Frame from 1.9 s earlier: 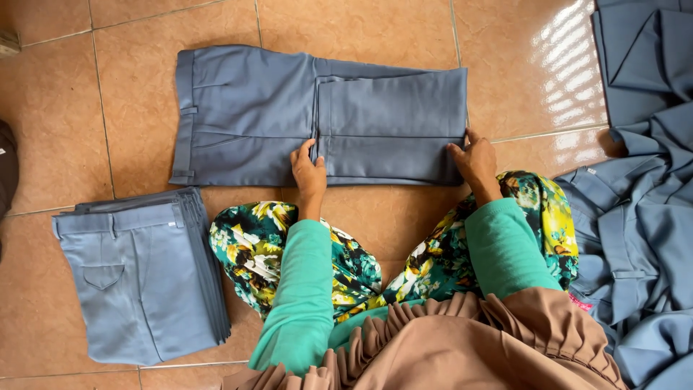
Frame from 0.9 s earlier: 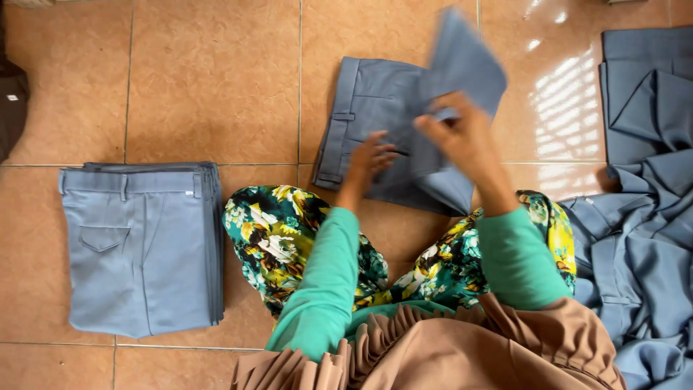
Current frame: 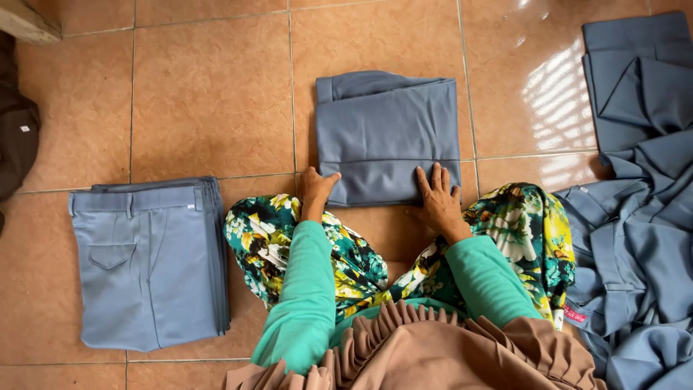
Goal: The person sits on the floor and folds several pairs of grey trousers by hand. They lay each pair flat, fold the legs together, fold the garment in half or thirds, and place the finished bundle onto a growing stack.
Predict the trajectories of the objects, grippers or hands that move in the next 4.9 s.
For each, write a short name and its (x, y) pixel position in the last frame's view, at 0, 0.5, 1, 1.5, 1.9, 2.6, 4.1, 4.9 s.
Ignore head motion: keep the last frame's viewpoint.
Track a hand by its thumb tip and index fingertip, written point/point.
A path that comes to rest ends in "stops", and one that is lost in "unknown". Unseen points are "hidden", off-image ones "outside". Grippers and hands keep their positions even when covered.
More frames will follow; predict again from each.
grey trousers: (388, 139) (356, 155) (380, 136) (392, 130) (388, 129) (380, 160) (161, 263) (143, 268)
left hand: (339, 172)/(311, 166) (320, 181)/(319, 170) (396, 120)/(383, 107) (332, 176)/(317, 166) (367, 182)/(344, 189) (368, 205)/(360, 201) (189, 330)/(158, 352) (196, 233)/(162, 229)
right hand: (407, 213)/(419, 169) (412, 211)/(398, 174) (414, 181)/(427, 171) (437, 180)/(452, 166) (415, 190)/(422, 183) (449, 134)/(455, 145) (197, 221)/(209, 197) (211, 224)/(184, 200)

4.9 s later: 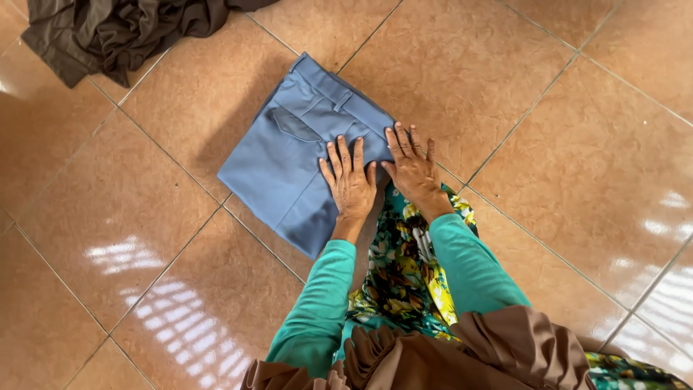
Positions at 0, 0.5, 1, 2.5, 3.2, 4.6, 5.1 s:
left hand: (373, 163)/(358, 139) (440, 156)/(429, 130) (488, 179)/(479, 154) outside outside outside outside
right hand: (384, 164)/(388, 130) (442, 166)/(460, 137) (484, 192)/(507, 168) outside outside unknown

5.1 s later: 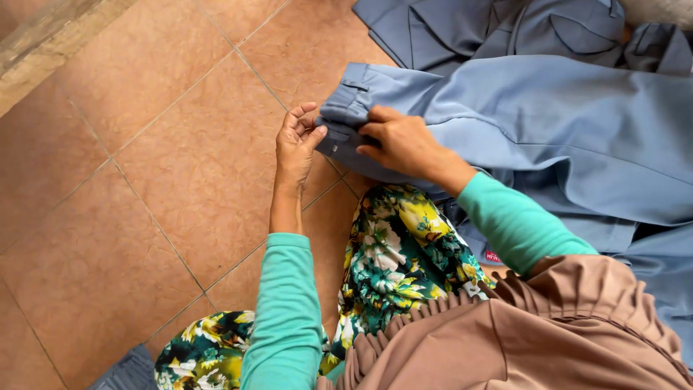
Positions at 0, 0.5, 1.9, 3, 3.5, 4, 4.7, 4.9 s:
grey trousers: (520, 125) (514, 133) (281, 165) (203, 220) (185, 232) (174, 237) (157, 240) (173, 250)
left hand: (328, 132)/(310, 103) (318, 125)/(324, 127) (162, 310)/(151, 305) (129, 300)/(158, 302) (177, 287)/(158, 293) (182, 274)/(167, 282) (169, 269)/(163, 259) (214, 275)/(212, 264)
right hand: (361, 147)/(366, 136) (378, 170)/(384, 158) (283, 220)/(281, 219) (296, 237)/(274, 229) (307, 197)/(298, 176) (289, 121)/(302, 97) (279, 129)/(281, 110) (331, 167)/(333, 150)

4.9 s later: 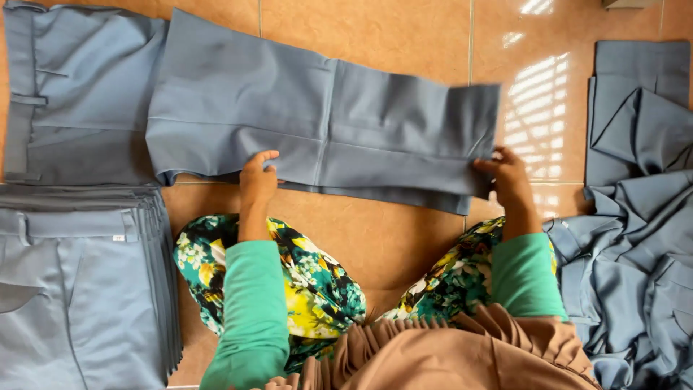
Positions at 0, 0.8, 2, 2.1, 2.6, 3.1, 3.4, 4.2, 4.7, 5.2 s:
grey trousers: (260, 114) (269, 124) (396, 142) (381, 139) (336, 128) (338, 128) (334, 129) (334, 133) (386, 165) (370, 150)
left hand: (273, 167)/(277, 154) (278, 185)/(283, 178) (475, 176)/(474, 163) (434, 150)/(438, 147) (340, 158)/(330, 138) (402, 175)/(403, 149) (366, 154)/(361, 129) (360, 212)/(337, 169) (400, 225)/(392, 230) (397, 241)/(397, 236)
right hand: (474, 163)/(485, 149) (461, 174)/(489, 164) (576, 159)/(581, 124) (507, 153)/(529, 110) (449, 160)/(454, 138) (399, 167)/(407, 142) (456, 150)/(471, 133) (490, 187)/(492, 170) (431, 176)/(444, 148) (374, 205)/(385, 175)

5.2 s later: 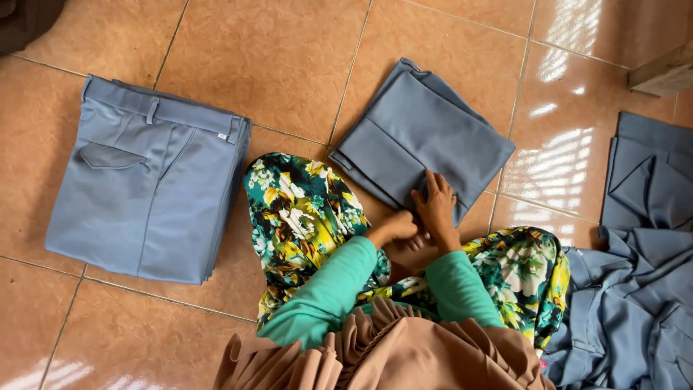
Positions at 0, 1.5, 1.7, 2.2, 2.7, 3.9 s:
grey trousers: (422, 143) (442, 126) (439, 138) (430, 143) (415, 128) (148, 189)
left hand: (426, 228)/(425, 227) (472, 155)/(468, 153) (427, 197)/(412, 220) (410, 180)/(391, 178) (357, 143)/(350, 128) (149, 261)/(96, 279)
right hand: (413, 192)/(428, 168) (423, 200)/(416, 190) (430, 196)/(421, 191) (459, 175)/(451, 174) (486, 104)/(494, 98) (233, 147)/(252, 114)

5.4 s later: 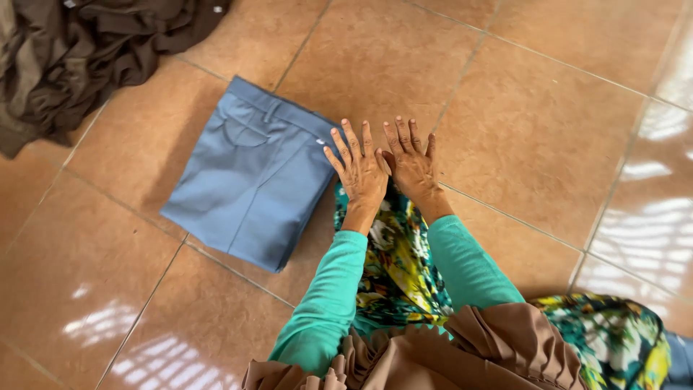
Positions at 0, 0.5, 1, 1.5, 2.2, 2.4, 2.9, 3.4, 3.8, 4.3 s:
left hand: (376, 149)/(362, 122) (436, 170)/(430, 141) (548, 227)/(555, 198) outside outside outside (611, 304)/(620, 296) outside outside outside
right hand: (382, 153)/(384, 123) (442, 169)/(452, 142) (557, 227)/(584, 208) outside outside outside outside outside outside outside

